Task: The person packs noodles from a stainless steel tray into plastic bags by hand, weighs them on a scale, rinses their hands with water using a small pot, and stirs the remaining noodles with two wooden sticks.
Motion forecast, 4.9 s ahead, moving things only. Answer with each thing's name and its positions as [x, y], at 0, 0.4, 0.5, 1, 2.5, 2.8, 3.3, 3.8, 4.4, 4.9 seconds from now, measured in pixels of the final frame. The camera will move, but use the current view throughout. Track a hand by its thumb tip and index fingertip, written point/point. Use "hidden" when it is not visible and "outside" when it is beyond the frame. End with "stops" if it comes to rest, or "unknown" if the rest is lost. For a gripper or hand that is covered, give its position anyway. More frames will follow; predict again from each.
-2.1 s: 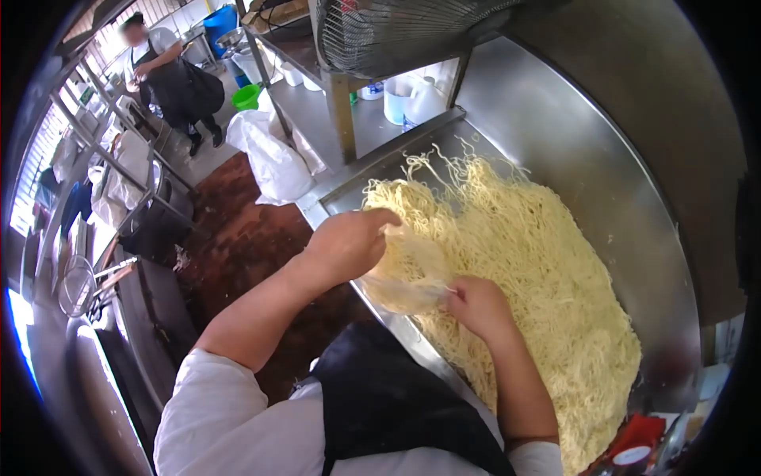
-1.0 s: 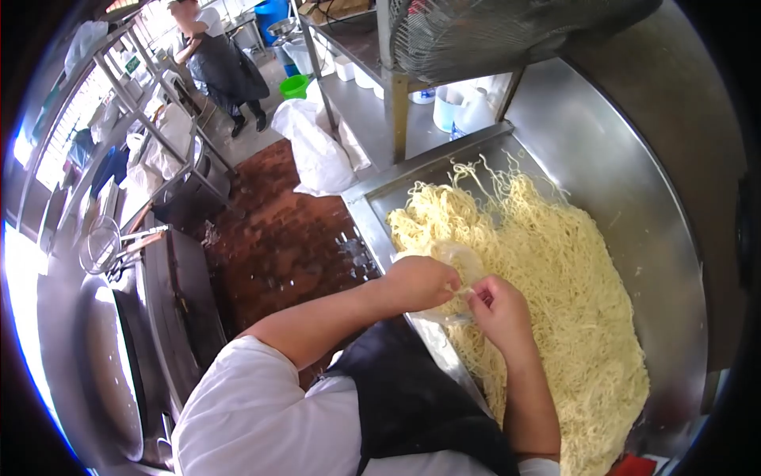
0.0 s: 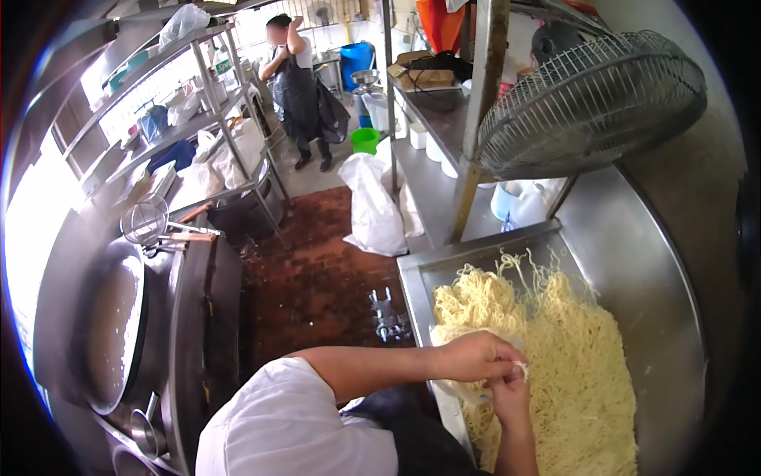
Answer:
clear plastic bag of noodles: [466, 376] [475, 370] [483, 369] [481, 364] [491, 372] [484, 394] [480, 408] [489, 385] [485, 365] [480, 366]
bunch of wide flat noodle strands: [521, 370] [537, 365] [550, 364] [578, 376] [639, 384] [601, 391] [517, 407] [535, 420] outside [501, 408]
left hand: [511, 371]/[522, 359] [483, 364]/[481, 355] [477, 358]/[474, 350] [493, 377]/[492, 369] [485, 373]/[486, 362] [511, 407]/[535, 386] [491, 406]/[488, 402] [502, 359]/[525, 348] [507, 344]/[516, 348] [506, 344]/[518, 345]
right hand: [494, 365]/[491, 360] [581, 361]/[563, 366] [599, 363]/[582, 368] [669, 376]/[648, 378] [651, 382]/[630, 380] [596, 397]/[579, 398] [514, 416]/[516, 406] [526, 425]/[532, 416] outside [491, 403]/[493, 403]

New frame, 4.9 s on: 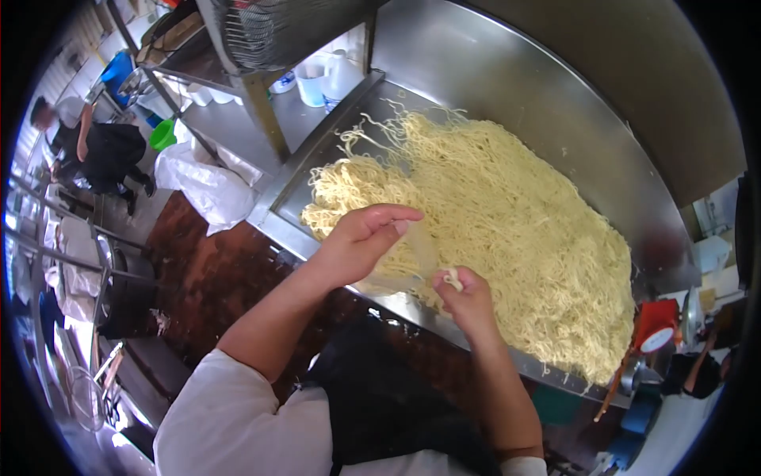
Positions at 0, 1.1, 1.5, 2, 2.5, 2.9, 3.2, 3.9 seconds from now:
clear plastic bag of noodles: [395, 268] [387, 254] [443, 272] [546, 318] [577, 341] [610, 362] [618, 348] [600, 341]
bunch of wide flat noodle strands: [452, 280] [632, 303] [645, 375] [627, 453] outside outside outside hidden
left hand: [402, 227]/[417, 218] [352, 232]/[359, 208] [448, 190]/[445, 204] [590, 214]/[592, 234] [656, 276]/[655, 286] [681, 315]/[680, 324] [673, 302]/[672, 310] [666, 296]/[664, 301]
right hand: [438, 283]/[441, 279] [667, 302]/[661, 289] [671, 372]/[654, 380] [644, 464]/[628, 463] outside unknown

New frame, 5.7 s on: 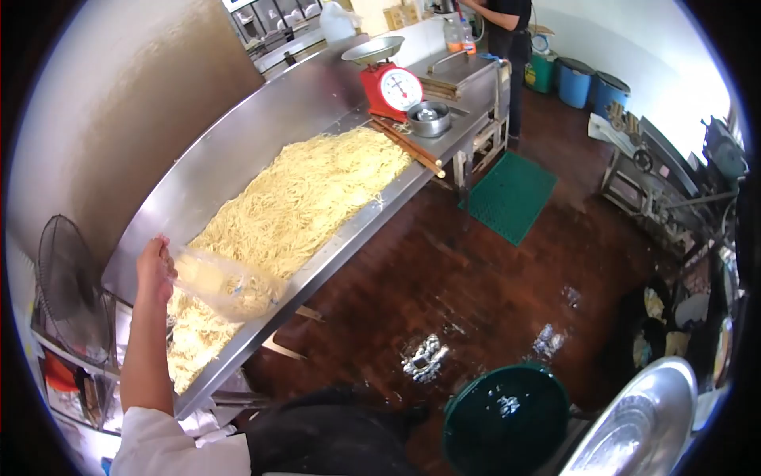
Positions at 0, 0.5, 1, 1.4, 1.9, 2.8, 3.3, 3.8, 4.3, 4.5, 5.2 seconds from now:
clear plastic bag of noodles: hidden hidden hidden [234, 294] [234, 286] [243, 180] [301, 102] [350, 26] [372, 35] stops

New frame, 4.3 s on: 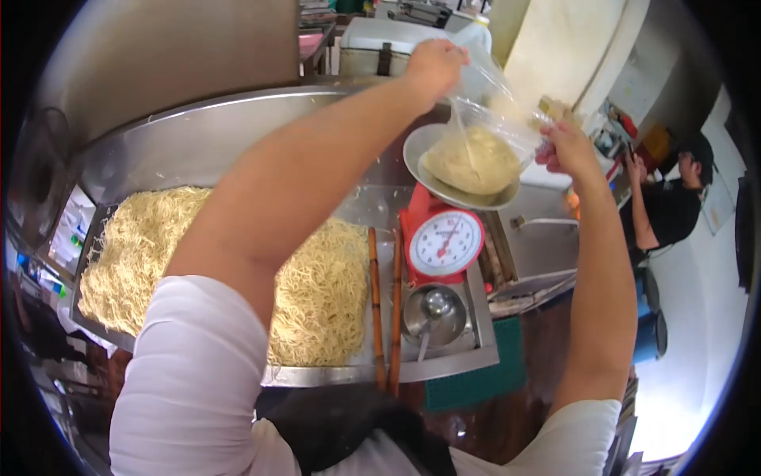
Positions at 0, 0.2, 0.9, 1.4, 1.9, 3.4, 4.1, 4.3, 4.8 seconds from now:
small clump of thick noodle strands: hidden hidden hidden hidden [145, 228] [174, 174] [374, 182] [399, 194] [399, 194]
left hand: [467, 56]/[463, 61] [457, 66]/[450, 72] [290, 186]/[275, 168] [137, 274]/[134, 271] [114, 235]/[114, 235] [90, 188]/[97, 191] [126, 269]/[116, 258] [124, 268]/[121, 268] [141, 228]/[133, 234]
right hand: [548, 130]/[542, 134] [546, 133]/[549, 143] [513, 187]/[512, 174] [351, 212]/[358, 202] [165, 243]/[170, 235] [142, 254]/[152, 242] [265, 179]/[276, 162] [258, 207]/[277, 192] [292, 276]/[301, 266]

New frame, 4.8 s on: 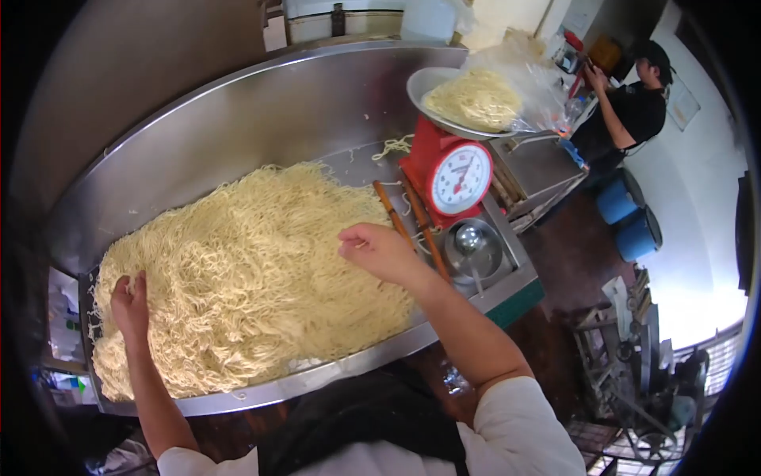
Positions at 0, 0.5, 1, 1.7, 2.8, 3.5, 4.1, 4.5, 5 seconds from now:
clear plastic bag of noodles: [485, 98] [485, 98] [485, 98] [485, 98] [485, 98] [485, 98] [485, 98] [505, 100] [494, 108]
handful of thin yellow noodles: [131, 283] [322, 269] [322, 276] [318, 272] [380, 220] [392, 235] [591, 156] [642, 131] [497, 77]
left hand: [138, 274]/[132, 286] [324, 264]/[316, 275] [315, 269]/[324, 271] [329, 308]/[327, 280] [322, 301]/[326, 286] [185, 290]/[178, 297] [450, 107]/[429, 123] [521, 85]/[512, 86] [476, 72]/[477, 72]
right hand: [343, 254]/[344, 241] [335, 284]/[331, 264] [320, 282]/[311, 270] [320, 277]/[309, 261] [369, 230]/[361, 211] [388, 226]/[384, 210] [609, 147]/[584, 111] [656, 104]/[638, 98] [493, 61]/[481, 62]

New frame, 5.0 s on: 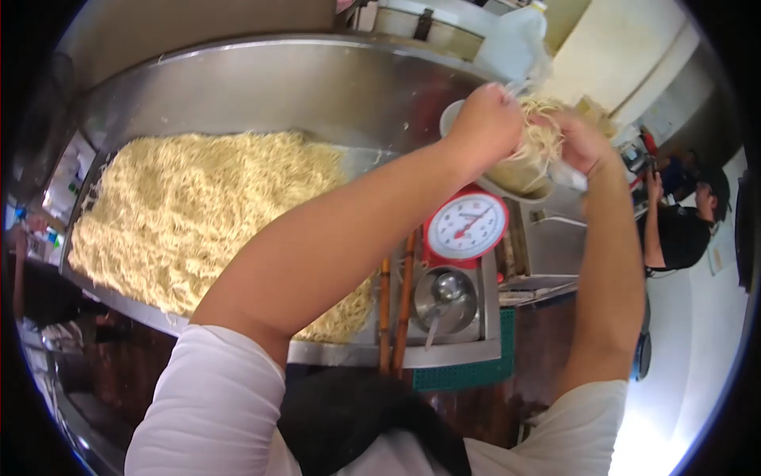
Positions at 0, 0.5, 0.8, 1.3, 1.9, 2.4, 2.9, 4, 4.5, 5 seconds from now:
clear plastic bag of noodles: [523, 164] [522, 160] [523, 157] [526, 157] [523, 158] [517, 153] [443, 147] [284, 315] [278, 321] [252, 319]
left hand: [514, 115]/[516, 116] [535, 102]/[528, 111] [530, 95]/[527, 100] [527, 120]/[522, 129] [506, 125]/[502, 132] [482, 112]/[476, 103] outside [261, 307]/[267, 298] [257, 308]/[253, 293] [240, 295]/[248, 279]
right hand: [541, 111]/[528, 109] [536, 109]/[537, 98] [536, 123]/[540, 113] [571, 116]/[581, 101] [568, 145]/[579, 135] [570, 135]/[572, 142] [586, 87]/[569, 87] [296, 340]/[328, 281] [267, 297]/[270, 295] [241, 271]/[236, 283]

